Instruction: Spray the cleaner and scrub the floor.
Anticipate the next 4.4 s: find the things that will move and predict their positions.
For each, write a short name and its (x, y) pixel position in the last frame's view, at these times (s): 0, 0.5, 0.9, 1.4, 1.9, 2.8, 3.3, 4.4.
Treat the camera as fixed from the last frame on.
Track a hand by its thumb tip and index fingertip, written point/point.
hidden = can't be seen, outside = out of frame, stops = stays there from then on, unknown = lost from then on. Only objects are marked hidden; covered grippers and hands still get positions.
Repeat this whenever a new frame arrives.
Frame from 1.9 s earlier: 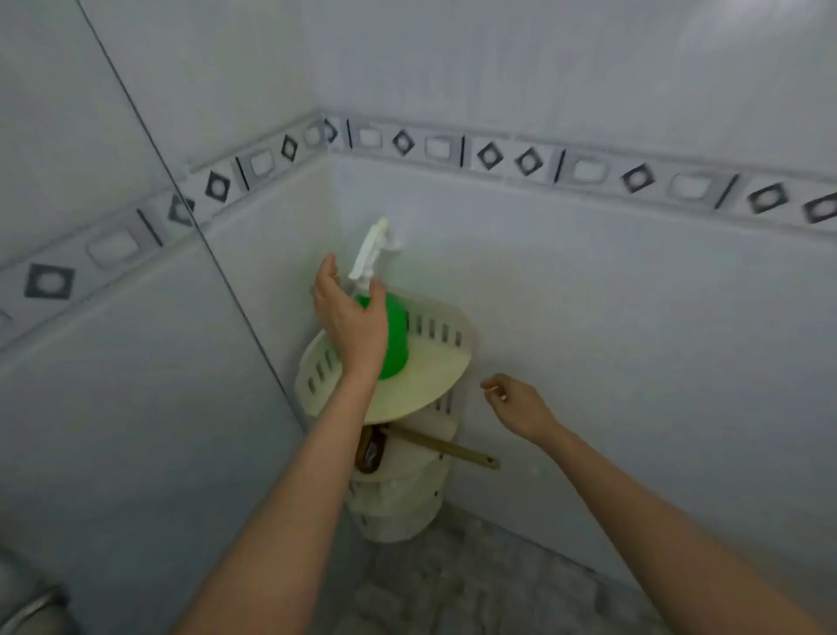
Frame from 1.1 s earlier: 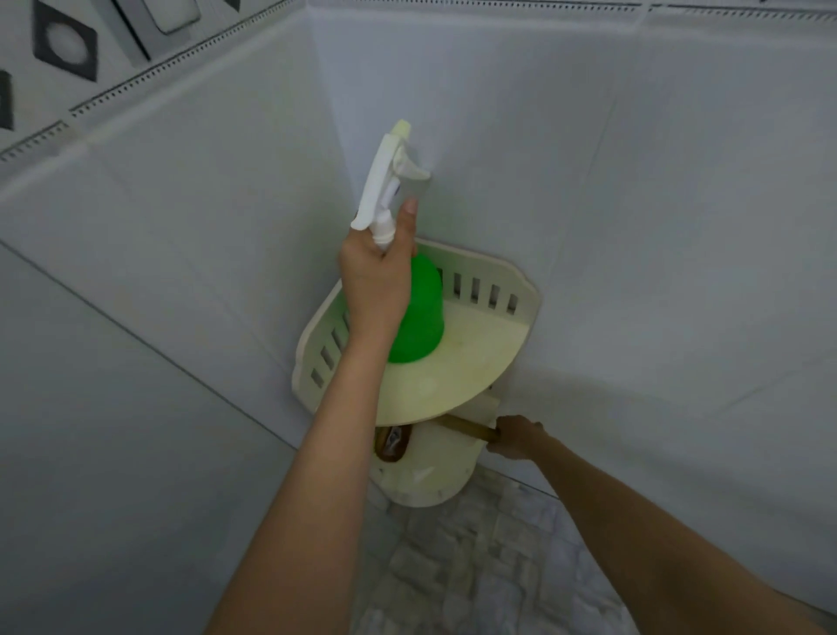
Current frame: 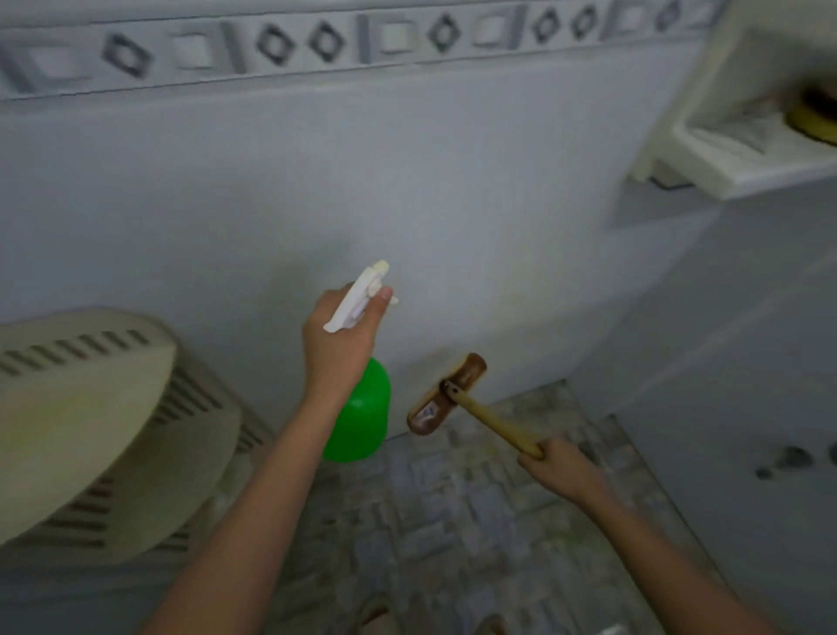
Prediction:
green spray bottle with white trigger: (365, 393) (525, 465) (507, 476) (481, 474) (469, 495) (489, 519) (521, 551) (486, 470)
brown scrub brush with wooden handle: (459, 395) (658, 437) (636, 465) (577, 464) (563, 467) (593, 494) (638, 545) (546, 487)
left hand: (383, 288)/(373, 296) (582, 396)/(579, 399) (563, 438)/(550, 446) (530, 451)/(522, 460) (515, 466)/(504, 477) (550, 507)/(532, 514) (589, 554)/(569, 555) (520, 436)/(518, 444)
right hand: (517, 456)/(532, 470) (677, 512)/(696, 538) (629, 514)/(629, 531) (587, 483)/(580, 498) (575, 485)/(570, 501) (604, 517)/(597, 530) (644, 571)/(633, 585) (571, 497)/(575, 497)

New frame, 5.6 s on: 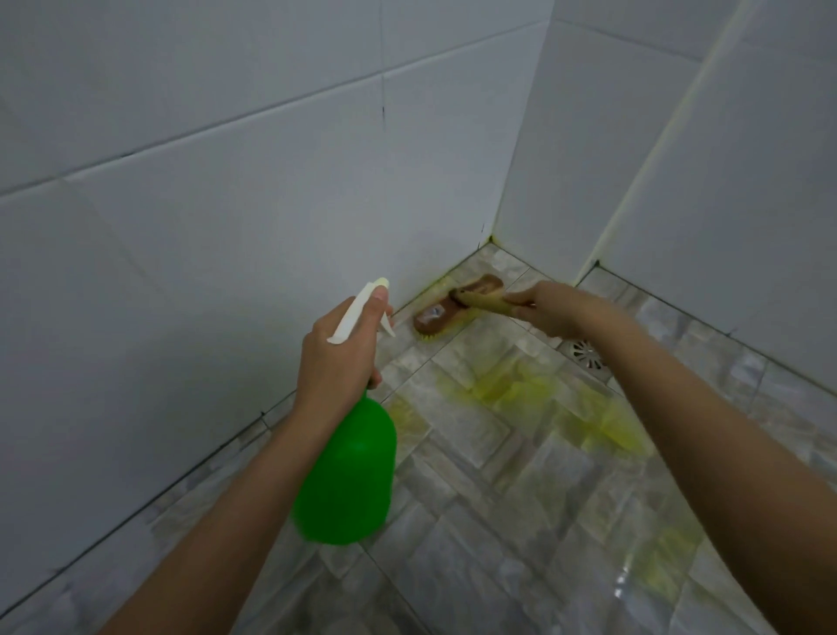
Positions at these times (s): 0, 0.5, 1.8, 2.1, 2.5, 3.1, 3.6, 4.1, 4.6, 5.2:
green spray bottle with white trigger: (357, 443) (370, 408) (401, 405) (403, 402) (389, 410) (323, 450) (288, 492) (220, 563) (167, 620) outside
brown scrub brush with wooden handle: (466, 300) (469, 283) (502, 271) (519, 286) (480, 281) (439, 310) (400, 330) (387, 347) (350, 364) (331, 432)
left hand: (379, 283)/(395, 313) (391, 258)/(409, 286) (414, 266)/(436, 294) (419, 267)/(439, 292) (397, 266)/(424, 279) (327, 291)/(356, 302) (296, 313)/(328, 334) (226, 359)/(267, 378) (187, 412)/(226, 422) (136, 428)/(182, 438)
right hand: (513, 305)/(504, 301) (521, 279)/(508, 273) (553, 269)/(541, 263) (570, 278)/(556, 272) (529, 294)/(518, 284) (484, 309)/(471, 303) (458, 322)/(441, 313) (420, 352)/(394, 342) (380, 369)/(361, 358) (358, 426)/(335, 419)

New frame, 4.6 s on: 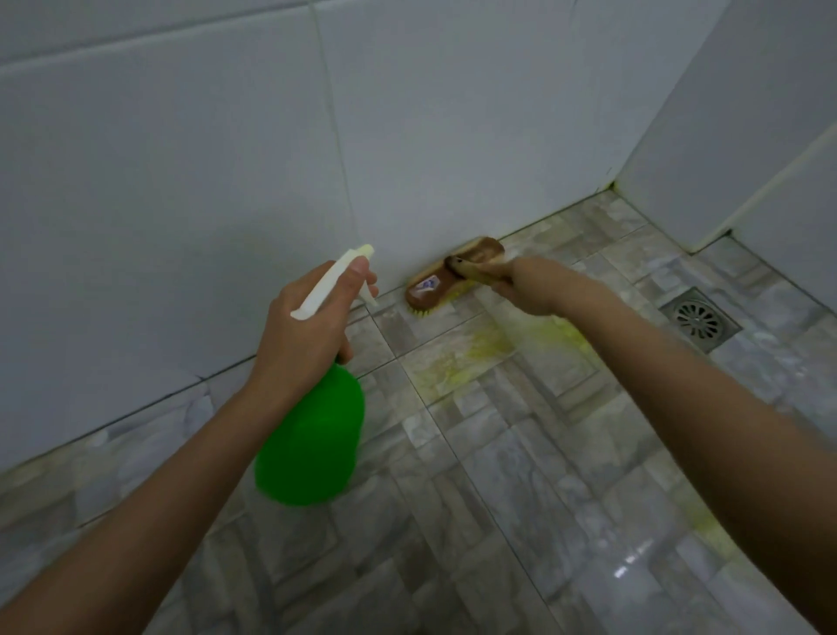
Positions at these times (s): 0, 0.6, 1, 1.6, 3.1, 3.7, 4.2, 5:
green spray bottle with white trigger: (322, 410) (293, 421) (278, 439) (306, 466) (390, 420) (450, 404) (464, 375) (497, 324)
brown scrub brush with wooden handle: (462, 268) (439, 322) (435, 331) (488, 329) (568, 280) (588, 264) (602, 283) (608, 249)
left hand: (357, 253)/(380, 273) (320, 253)/(344, 276) (312, 265)/(338, 296) (345, 296)/(370, 322) (438, 270)/(454, 293) (507, 261)/(516, 290) (527, 245)/(544, 260) (571, 192)/(580, 213)
right hand: (491, 278)/(471, 266) (466, 321)/(442, 313) (468, 340)/(430, 319) (516, 336)/(498, 320) (586, 284)/(589, 291) (630, 287)/(612, 269) (646, 280)/(663, 293) (650, 245)/(668, 255)

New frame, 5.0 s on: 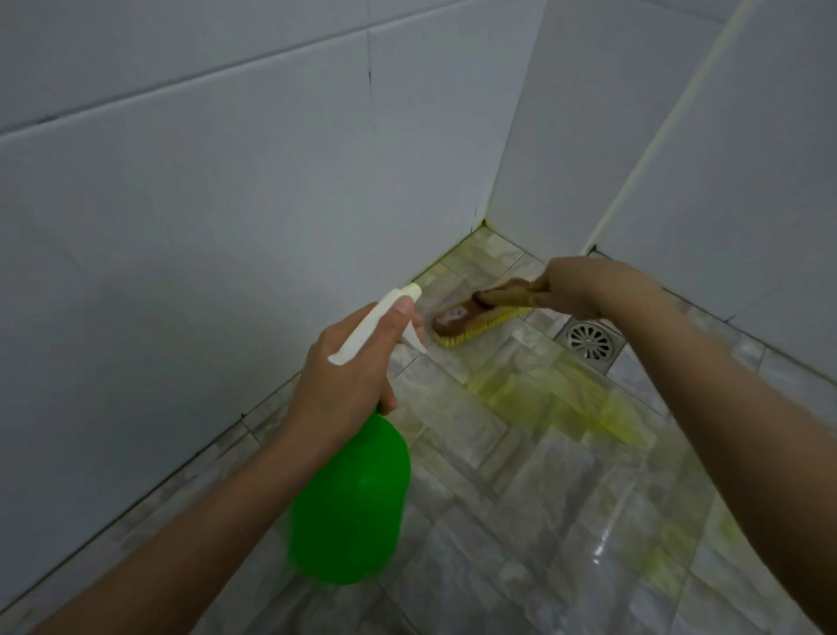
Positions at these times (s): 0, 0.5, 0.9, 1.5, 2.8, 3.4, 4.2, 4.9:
green spray bottle with white trigger: (361, 466) (367, 451) (377, 452) (385, 455) (333, 575) (244, 627) (255, 571) (310, 520)
brown scrub brush with wooden handle: (488, 300) (470, 253) (482, 246) (508, 278) (483, 364) (350, 363) (386, 321) (475, 242)
left hand: (408, 292)/(428, 305) (405, 283)/(428, 306) (419, 296)/(443, 308) (427, 303)/(449, 317) (386, 381)/(408, 383) (289, 406)/(322, 411) (288, 371)/(320, 382) (323, 347)/(359, 365)
right hand: (524, 291)/(544, 295) (514, 268)/(511, 260) (525, 256)/(524, 250) (551, 288)/(556, 289) (536, 346)/(537, 338) (425, 376)/(408, 353) (466, 358)/(451, 332) (527, 264)/(521, 248)

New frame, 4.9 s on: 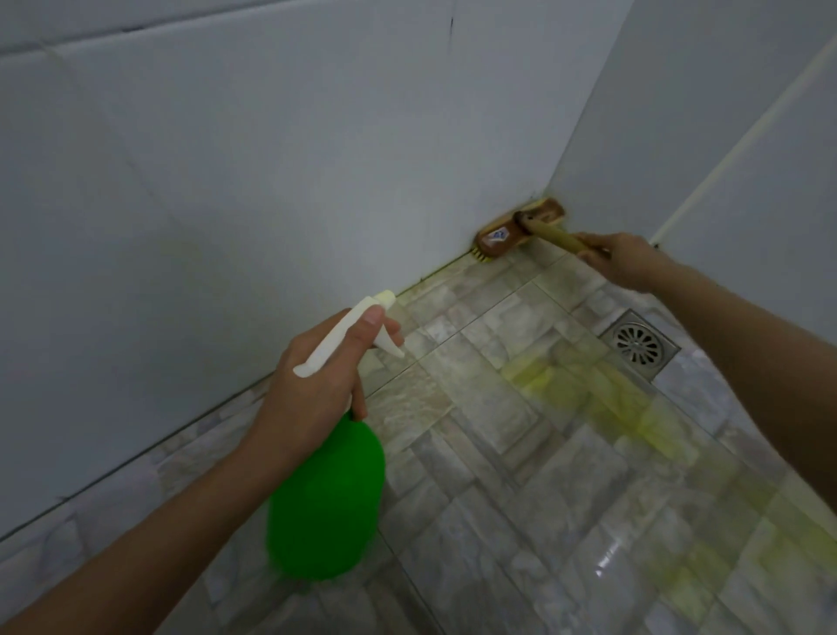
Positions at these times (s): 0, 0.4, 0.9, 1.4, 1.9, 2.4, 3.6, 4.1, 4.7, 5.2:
green spray bottle with white trigger: (337, 469) (339, 458) (350, 465) (326, 494) (172, 619) outside outside outside outside outside
brown scrub brush with wooden handle: (528, 224) (549, 240) (579, 261) (494, 248) (403, 309) (326, 362) (281, 589) (327, 545) (400, 413) (545, 479)
left hand: (370, 300)/(401, 326) (370, 302)/(399, 325) (381, 307)/(415, 325) (369, 318)/(402, 334) (220, 383)/(266, 398) (39, 494)/(114, 490) outside (11, 628)/(87, 617) (232, 517)/(294, 510) (383, 462)/(418, 472)
right hand: (581, 253)/(577, 236) (614, 243)/(604, 236) (632, 252)/(633, 256) (542, 275)/(540, 270) (452, 364)/(449, 329) (369, 413)/(357, 361) (379, 598)/(330, 552) (403, 546)/(374, 502) (464, 446)/(448, 405) (616, 558)/(597, 497)

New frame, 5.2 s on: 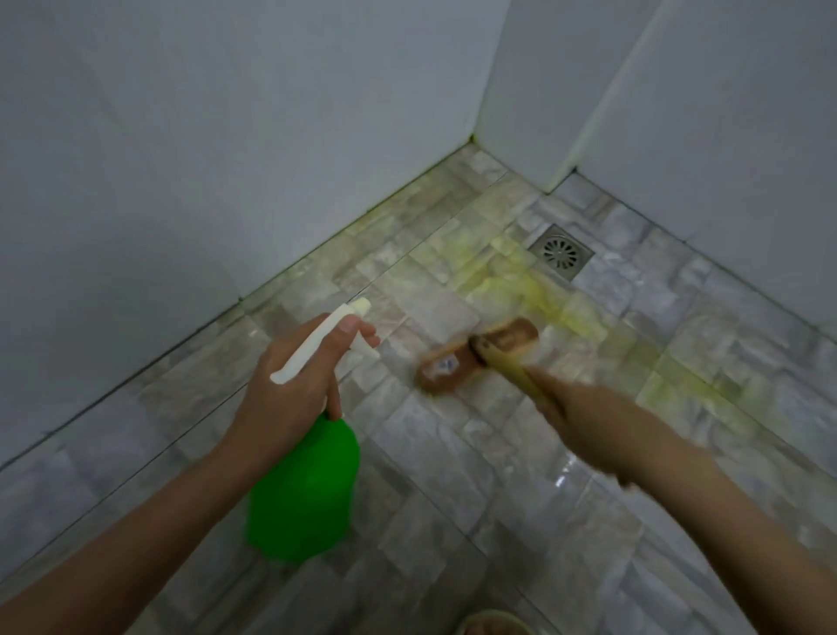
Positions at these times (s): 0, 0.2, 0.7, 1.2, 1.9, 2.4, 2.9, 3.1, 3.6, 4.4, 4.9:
green spray bottle with white trigger: (311, 465) (333, 449) (400, 419) (436, 409) (453, 382) (446, 382) (481, 436) (527, 461) (504, 452) (461, 424) (457, 426)
brown scrub brush with wooden handle: (484, 350) (491, 320) (557, 302) (585, 317) (592, 242) (572, 274) (650, 337) (696, 536) (675, 489) (623, 336) (590, 282)
left hand: (347, 314)/(377, 332) (371, 308)/(399, 325) (443, 290)/(466, 308) (486, 288)/(503, 309) (500, 260)/(520, 277) (495, 261)/(515, 280) (554, 306)/(572, 325) (617, 342)/(632, 366) (599, 336)/(603, 347) (541, 305)/(555, 319) (537, 302)/(540, 323)
right hand: (537, 393)/(525, 358) (526, 382)/(527, 342) (588, 339)/(573, 318) (620, 362)/(609, 347) (614, 279)/(605, 277) (595, 311)/(576, 297) (684, 415)/(676, 376) outside/(754, 589) (718, 596)/(713, 522) (660, 384)/(639, 345) (622, 318)/(603, 284)

